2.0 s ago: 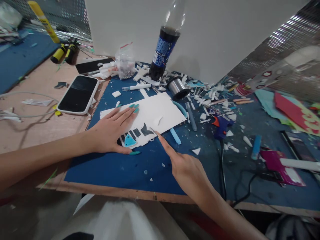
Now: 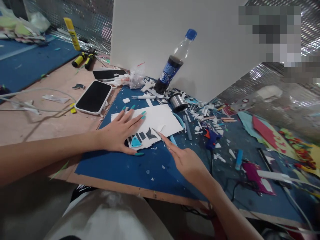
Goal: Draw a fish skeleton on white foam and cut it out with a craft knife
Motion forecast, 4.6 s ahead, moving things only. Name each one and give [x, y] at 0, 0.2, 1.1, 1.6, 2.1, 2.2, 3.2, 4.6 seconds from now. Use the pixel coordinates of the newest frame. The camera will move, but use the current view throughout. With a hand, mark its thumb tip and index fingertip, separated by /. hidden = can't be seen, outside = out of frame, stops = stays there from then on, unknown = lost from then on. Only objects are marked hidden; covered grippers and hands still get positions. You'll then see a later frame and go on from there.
green craft knife: [158, 133] [157, 133] [156, 131] [161, 139] [181, 150] [174, 139] [159, 126] [157, 127]
right hand: [173, 149]/[163, 135] [173, 151]/[163, 136] [172, 145]/[157, 129] [187, 163]/[166, 143] [189, 160]/[181, 139] [186, 152]/[176, 133] [163, 126]/[165, 127] [168, 123]/[159, 126]

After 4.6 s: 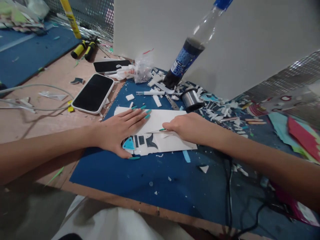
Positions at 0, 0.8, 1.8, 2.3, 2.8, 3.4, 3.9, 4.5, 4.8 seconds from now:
green craft knife: [164, 130] [173, 129] [183, 136] [188, 141] [207, 122] [196, 136] [171, 143] stops
white foam sheet: [154, 127] [154, 127] [154, 113] [157, 107] [148, 106] stops
gray fish-tail foam piece: hidden hidden hidden [173, 123] [177, 133] [163, 133] [158, 134] stops
foam fish skeleton with blue head: hidden hidden hidden [145, 135] [139, 122] stops
left hand: [132, 158]/[149, 121] [132, 157]/[149, 121] [140, 143]/[144, 107] [143, 140]/[146, 106] [160, 143]/[169, 106] [159, 141]/[161, 127] [159, 150]/[153, 135] [157, 150]/[163, 122] [157, 150]/[164, 122]
right hand: [178, 126]/[166, 128] [185, 126]/[181, 128] [163, 132]/[172, 132] [180, 129]/[190, 138] [178, 132]/[197, 133] [193, 136]/[187, 140] [173, 144]/[170, 147] [174, 145]/[171, 148] [171, 144]/[170, 149]

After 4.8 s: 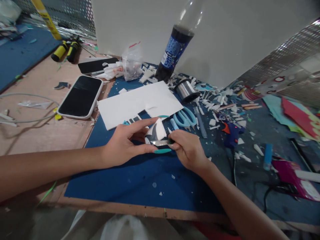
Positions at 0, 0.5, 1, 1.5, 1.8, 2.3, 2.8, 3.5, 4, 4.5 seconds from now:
left hand: [156, 149]/[160, 118] [155, 150]/[161, 117] [155, 149]/[161, 117] [155, 150]/[161, 117] [156, 152]/[162, 119] [156, 151]/[161, 121] [156, 153]/[163, 122] [156, 150]/[163, 124] [154, 147]/[161, 121] [156, 151]/[162, 122]

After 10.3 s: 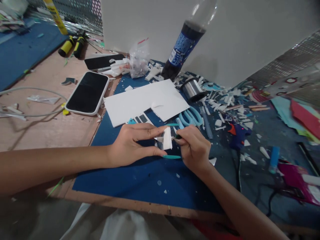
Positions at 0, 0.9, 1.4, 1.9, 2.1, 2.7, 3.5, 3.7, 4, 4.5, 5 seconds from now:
green craft knife: [176, 137] [177, 138] [177, 138] [172, 139] [188, 132] [190, 118] [174, 136] [174, 136] [174, 137] [174, 137] [180, 133]
gray fish-tail foam piece: [161, 141] [161, 143] [160, 142] [165, 149] [163, 142] [158, 136] [162, 139] [162, 140] [162, 142] stops
small white foam offcut: hidden [169, 141] [168, 140] [182, 146] [200, 135] [181, 126] stops
left hand: [164, 154]/[175, 126] [165, 156]/[176, 127] [165, 155]/[175, 126] [166, 159]/[176, 135] [166, 155]/[173, 130] [161, 141]/[167, 125] [166, 151]/[170, 128] [165, 151]/[171, 128] [166, 154]/[170, 137] [167, 156]/[171, 141] [167, 157]/[173, 137]
right hand: [177, 135]/[175, 139] [179, 137]/[174, 139] [180, 137]/[175, 138] [183, 139]/[178, 138] [193, 132]/[187, 135] [191, 119]/[197, 136] [177, 137]/[175, 140] [177, 137]/[175, 140] [176, 137]/[174, 142] [177, 138]/[175, 141] [183, 134]/[180, 139]

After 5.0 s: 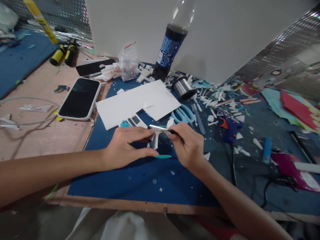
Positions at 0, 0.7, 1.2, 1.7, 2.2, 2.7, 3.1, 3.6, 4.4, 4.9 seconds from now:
green craft knife: [169, 131] [172, 131] [172, 137] [170, 138] [169, 142] [168, 143] [176, 139] [177, 141] [189, 132] [181, 134]
gray fish-tail foam piece: [154, 141] [152, 138] [152, 140] [153, 141] [153, 142] [152, 142] [155, 140] [155, 141] [157, 133] [155, 134]
left hand: [158, 154]/[162, 134] [154, 141]/[159, 127] [154, 142]/[158, 130] [156, 144]/[158, 131] [155, 144]/[154, 133] [155, 145]/[153, 133] [158, 145]/[157, 130] [159, 147]/[159, 132] [153, 137]/[162, 124] [155, 141]/[160, 125]
right hand: [171, 131]/[170, 136] [163, 137]/[157, 135] [161, 137]/[159, 144] [161, 138]/[155, 133] [160, 142]/[156, 140] [160, 144]/[157, 145] [163, 138]/[156, 134] [165, 140]/[160, 143] [175, 129]/[174, 137] [169, 133]/[165, 130]

